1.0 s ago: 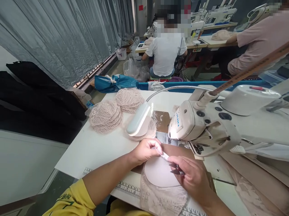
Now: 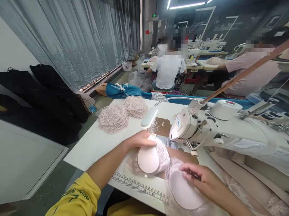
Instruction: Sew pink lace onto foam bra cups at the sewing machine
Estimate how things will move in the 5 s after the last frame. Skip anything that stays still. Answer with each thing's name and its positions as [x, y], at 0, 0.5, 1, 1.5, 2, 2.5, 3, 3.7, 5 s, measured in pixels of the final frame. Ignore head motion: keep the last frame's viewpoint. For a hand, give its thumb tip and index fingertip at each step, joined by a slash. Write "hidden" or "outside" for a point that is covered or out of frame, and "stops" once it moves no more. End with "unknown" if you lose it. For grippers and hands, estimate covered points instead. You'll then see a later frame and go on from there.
foam bra cup with pink lace: [150, 158] [152, 164] [154, 164] stops
black thread snips: [193, 175] [176, 159] [172, 153] [174, 150] [177, 155] [178, 156] [175, 157] [175, 158] hidden
left hand: [157, 144]/[151, 145] [158, 151]/[155, 150] [163, 154]/[159, 154] [165, 151]/[164, 152] [165, 153]/[165, 153] [166, 154]/[165, 156] [166, 154]/[167, 155] [161, 158]/[164, 154] [156, 134]/[161, 146]
right hand: [185, 174]/[182, 173] [168, 157]/[174, 166] [165, 151]/[162, 153] [176, 152]/[171, 146] [172, 153]/[169, 151] [171, 152]/[170, 150] [169, 156]/[166, 152] [167, 155]/[165, 155] [176, 153]/[175, 152]

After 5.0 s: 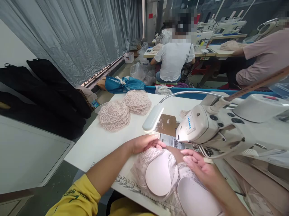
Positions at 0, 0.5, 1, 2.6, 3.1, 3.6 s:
foam bra cup with pink lace: [197, 197] [153, 166] [111, 136] hidden hidden hidden
foam bra cup with pink lace: [158, 173] [156, 175] [101, 113] hidden hidden hidden
black thread snips: hidden hidden [147, 139] outside outside [199, 199]
foam bra cup with pink lace and mesh: hidden hidden hidden outside outside [129, 202]
left hand: [161, 135]/[166, 148] [159, 163]/[158, 156] [111, 124]/[112, 124] outside outside [139, 183]/[145, 165]

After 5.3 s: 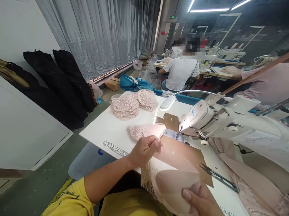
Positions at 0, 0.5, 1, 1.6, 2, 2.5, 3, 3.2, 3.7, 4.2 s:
foam bra cup with pink lace and mesh: [172, 187] [244, 193] [181, 177] [173, 188] [170, 176] [166, 170] [166, 161] [172, 155] [164, 170] [165, 169]
foam bra cup with pink lace and mesh: [146, 131] [118, 129] [123, 128] stops
left hand: [160, 141]/[162, 147] [137, 146]/[138, 132] [151, 162]/[153, 169] [171, 170]/[164, 177] [168, 160]/[159, 169] [165, 149]/[154, 160] [172, 168]/[176, 159] [163, 177]/[160, 174] [167, 172]/[166, 164] [169, 167]/[164, 160]
right hand: [187, 188]/[177, 174] [181, 184]/[179, 176] unknown

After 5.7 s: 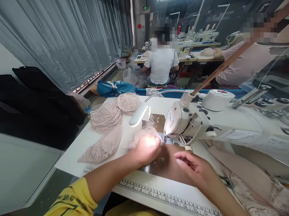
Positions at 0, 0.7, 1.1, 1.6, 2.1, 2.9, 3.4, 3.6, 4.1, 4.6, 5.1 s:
foam bra cup with pink lace and mesh: [144, 139] [152, 150] [151, 143] [152, 141] [141, 144] [130, 147] [108, 151] stops
foam bra cup with pink lace and mesh: [103, 149] [103, 149] [103, 149] [103, 149] [103, 149] [151, 190] [146, 191] [145, 192] [153, 215] [156, 200] [154, 197]
left hand: [154, 146]/[154, 149] [163, 149]/[165, 146] [162, 144]/[164, 142] [160, 143]/[163, 138] [150, 148]/[150, 139] [142, 169]/[144, 159] [121, 172]/[122, 152] outside/[151, 185] outside/[161, 173] [141, 199]/[138, 192] [143, 193]/[139, 185]
right hand: [178, 159]/[175, 158] [176, 154]/[164, 146] [176, 153]/[165, 145] [176, 154]/[165, 146] [172, 151]/[166, 146] [166, 184]/[155, 160] unknown

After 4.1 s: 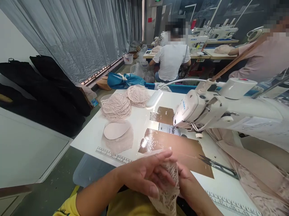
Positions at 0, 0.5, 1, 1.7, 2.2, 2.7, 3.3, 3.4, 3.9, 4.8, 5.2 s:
foam bra cup with pink lace and mesh: [165, 186] [166, 177] [163, 175] [163, 182] [166, 182] [165, 181] [164, 178] [164, 178] [168, 179] [156, 132] [159, 138]
left hand: [158, 201]/[173, 153] [152, 174]/[148, 170] [155, 169]/[149, 165] [160, 176]/[152, 171] [162, 183]/[151, 179] [158, 181]/[161, 159] [167, 170]/[162, 164] [168, 164]/[163, 164] [170, 161]/[168, 165] [168, 137]/[168, 142] [175, 142]/[172, 146]
right hand: [164, 166]/[160, 166] [176, 164]/[182, 167] [171, 168]/[169, 167] [170, 170]/[171, 182] [170, 167]/[173, 179] [165, 170]/[167, 177] [168, 160]/[170, 169] [168, 159]/[170, 165] [173, 159]/[175, 167] [186, 144]/[179, 142] [182, 145]/[171, 143]

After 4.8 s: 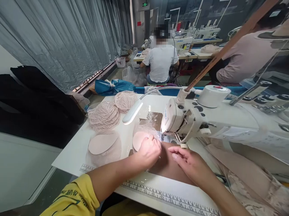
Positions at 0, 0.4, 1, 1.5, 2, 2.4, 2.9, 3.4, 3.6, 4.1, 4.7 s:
foam bra cup with pink lace and mesh: [145, 141] [148, 148] [149, 141] [148, 136] [149, 166] [152, 174] [152, 171] [154, 170] [155, 172] [150, 159] [144, 148]
left hand: [156, 146]/[157, 151] [163, 152]/[160, 156] [159, 144]/[162, 140] [156, 140]/[160, 134] [151, 161]/[159, 162] [149, 150]/[149, 148] [149, 150]/[140, 145] [153, 153]/[155, 149] [161, 163]/[163, 150] [153, 153]/[162, 142] [155, 158]/[154, 156]
right hand: [172, 154]/[167, 152] [171, 153]/[161, 151] [173, 152]/[162, 143] [173, 153]/[162, 145] [171, 155]/[162, 150] [172, 158]/[162, 156] [173, 158]/[163, 157] [174, 159]/[166, 158] [176, 157]/[166, 149] [172, 152]/[163, 145] [176, 156]/[167, 152]

